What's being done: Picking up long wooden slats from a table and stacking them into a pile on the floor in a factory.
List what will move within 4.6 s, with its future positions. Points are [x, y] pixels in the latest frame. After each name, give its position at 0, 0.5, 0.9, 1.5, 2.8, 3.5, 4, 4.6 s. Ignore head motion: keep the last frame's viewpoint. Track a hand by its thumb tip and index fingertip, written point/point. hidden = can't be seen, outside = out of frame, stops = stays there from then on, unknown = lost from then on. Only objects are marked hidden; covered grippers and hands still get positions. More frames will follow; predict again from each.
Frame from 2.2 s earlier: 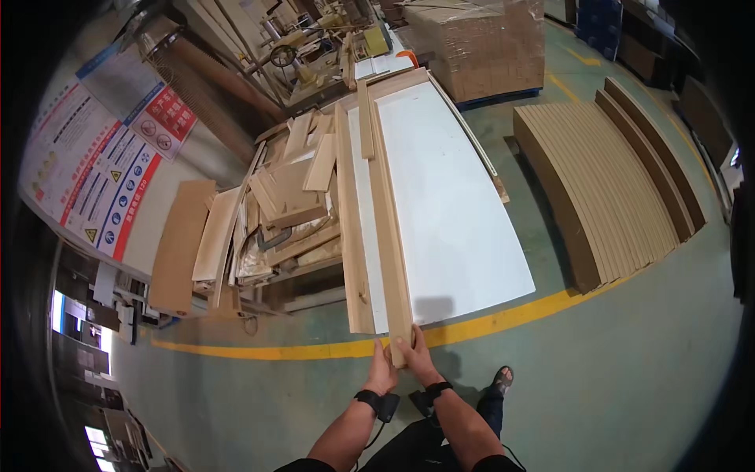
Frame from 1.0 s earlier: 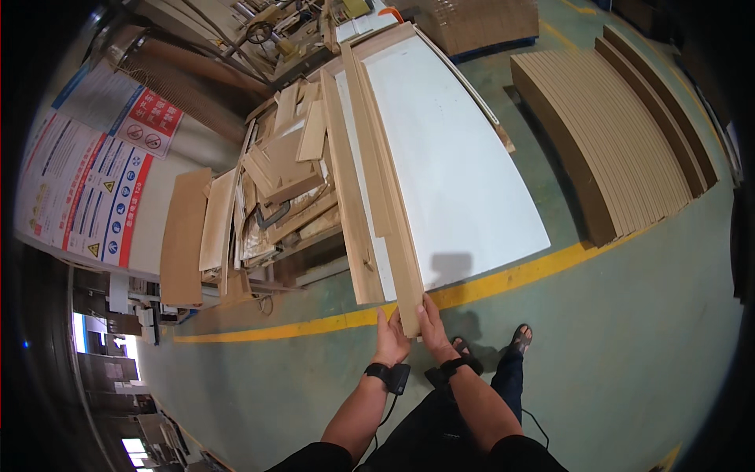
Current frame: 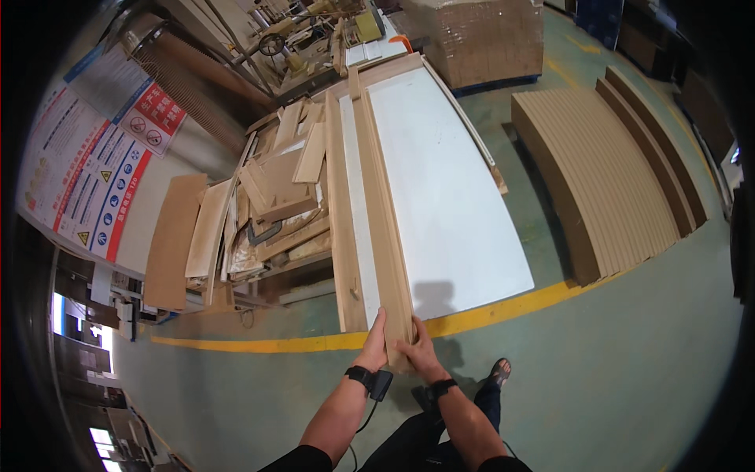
bundle of long wooden slats: [380, 218] [420, 233] [448, 228] [482, 214] [472, 168] [468, 155] [484, 151] [569, 158]
left hand: [383, 307]/[405, 308] [451, 318]/[448, 312] [482, 300]/[477, 298] [520, 267]/[479, 256] [487, 213]/[479, 227] [467, 218]/[475, 222] [471, 175]/[511, 170] [556, 177]/[571, 173]
right hand: [395, 344]/[412, 316] [471, 402]/[471, 369] [513, 383]/[500, 360] [531, 333]/[508, 342] [548, 299]/[527, 297] [502, 295]/[518, 262] [557, 323]/[579, 267] [633, 392]/[649, 339]

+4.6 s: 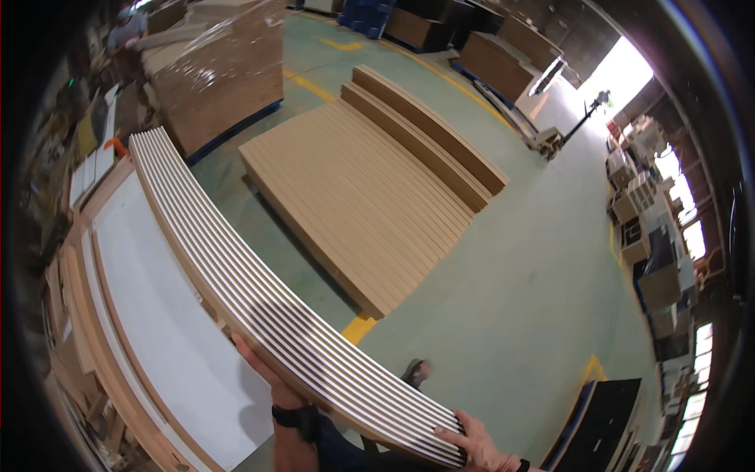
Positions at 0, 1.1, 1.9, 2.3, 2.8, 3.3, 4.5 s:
bundle of long wooden slats: [245, 301] [436, 163] [427, 161] [434, 168] [431, 174] [427, 158] [427, 155]
left hand: [238, 337]/[259, 310] [422, 154]/[424, 161] [412, 146]/[412, 153] [413, 144]/[411, 150] [411, 146]/[410, 151] [410, 148]/[410, 155] [475, 164]/[467, 174]
right hand: outside/[443, 429] [496, 235]/[484, 221] [485, 212]/[480, 220] [488, 209]/[480, 212] [483, 210]/[476, 215] [487, 204]/[482, 207] [498, 167]/[488, 170]

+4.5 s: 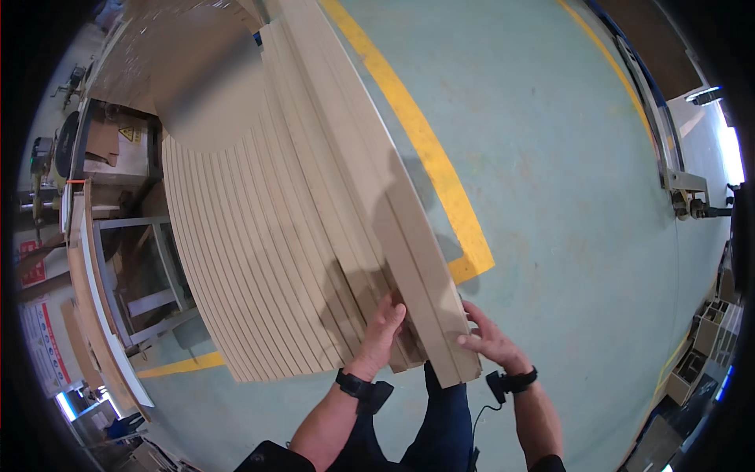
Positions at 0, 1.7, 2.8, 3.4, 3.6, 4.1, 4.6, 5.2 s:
bundle of long wooden slats: [383, 201] [383, 201] [383, 201] [383, 201] [383, 201] [399, 242] [389, 233] [369, 215]
left hand: [401, 304]/[400, 293] outside [244, 439]/[252, 436] [307, 373]/[322, 366] [335, 367]/[349, 362] [406, 323]/[414, 308] [413, 307]/[412, 298] [416, 310]/[409, 287]
right hand: [464, 338]/[471, 300] [411, 391]/[414, 377] outside [454, 401]/[446, 379] [469, 371]/[466, 358] [469, 366]/[464, 347] [465, 370]/[459, 353] [457, 374]/[451, 359]

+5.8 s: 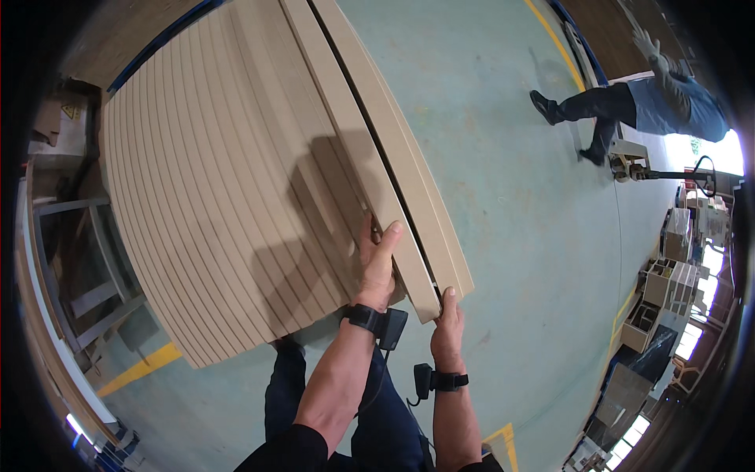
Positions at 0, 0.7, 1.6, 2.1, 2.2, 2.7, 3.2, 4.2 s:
bundle of long wooden slats: [363, 159] [310, 115] [228, 185] [281, 174] [282, 173] [291, 175] [295, 175] [305, 205]
left hand: [399, 225]/[376, 213] [350, 214]/[349, 204] [252, 218]/[280, 215] [296, 193]/[303, 181] [296, 189]/[307, 178] [295, 181]/[302, 177] [291, 164]/[301, 160] [277, 164]/[276, 165]
right hand: [454, 292]/[441, 289] [398, 337]/[400, 293] [362, 375]/[372, 331] [367, 342]/[373, 315] [370, 338]/[377, 316] [375, 324]/[376, 304] [383, 313]/[379, 299] [419, 307]/[408, 298]

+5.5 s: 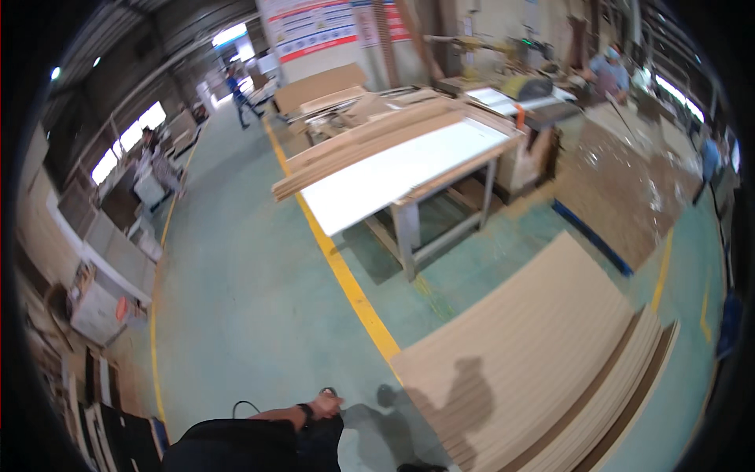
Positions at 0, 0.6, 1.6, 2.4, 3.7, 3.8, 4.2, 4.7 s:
bundle of long wooden slats: [377, 139] [377, 139] [377, 139] [366, 158] [367, 155] [367, 154] [364, 156] [361, 160]
left hand: [342, 415]/[342, 410] [232, 364]/[235, 367] [265, 191]/[272, 199] [297, 193]/[303, 208] [296, 195]/[296, 211] [296, 194]/[296, 211] [296, 186]/[298, 204] [299, 192]/[301, 205]
right hand: outside [335, 327]/[338, 331] [312, 230]/[319, 240] [293, 196]/[298, 205] [284, 204]/[288, 217] stops

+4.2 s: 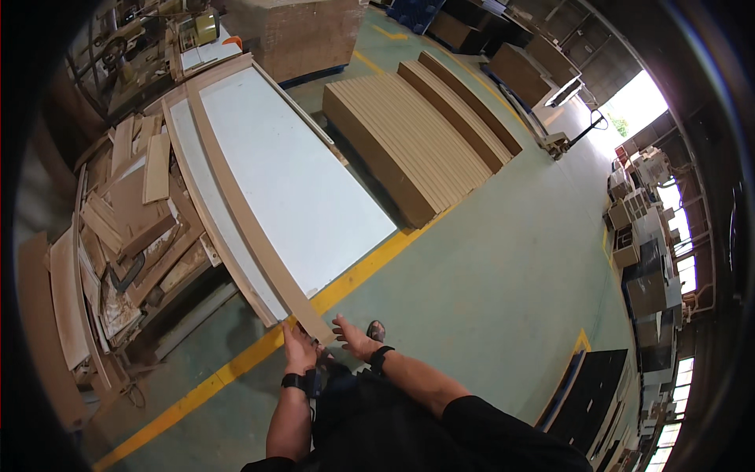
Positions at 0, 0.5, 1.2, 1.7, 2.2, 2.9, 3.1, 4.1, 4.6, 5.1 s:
bundle of long wooden slats: [236, 206] [246, 209] [246, 212] [248, 210] [247, 215] [249, 217] [247, 217] [245, 218] [284, 201] [331, 176]
left hand: [286, 320]/[310, 315] [293, 314]/[312, 310] [298, 307]/[315, 301] [303, 309]/[318, 304] [299, 313]/[319, 307] [296, 311]/[308, 305] [297, 305]/[305, 302] [293, 305]/[305, 305] [355, 288]/[340, 282] [386, 229]/[351, 234]
right hand: [343, 314]/[337, 322] [338, 315]/[330, 322] [336, 309]/[328, 320] [337, 309]/[327, 318] [339, 307]/[331, 316] [322, 313]/[320, 305] [319, 321]/[314, 307] [318, 334]/[312, 311] [400, 331]/[377, 323] [417, 270]/[392, 280]

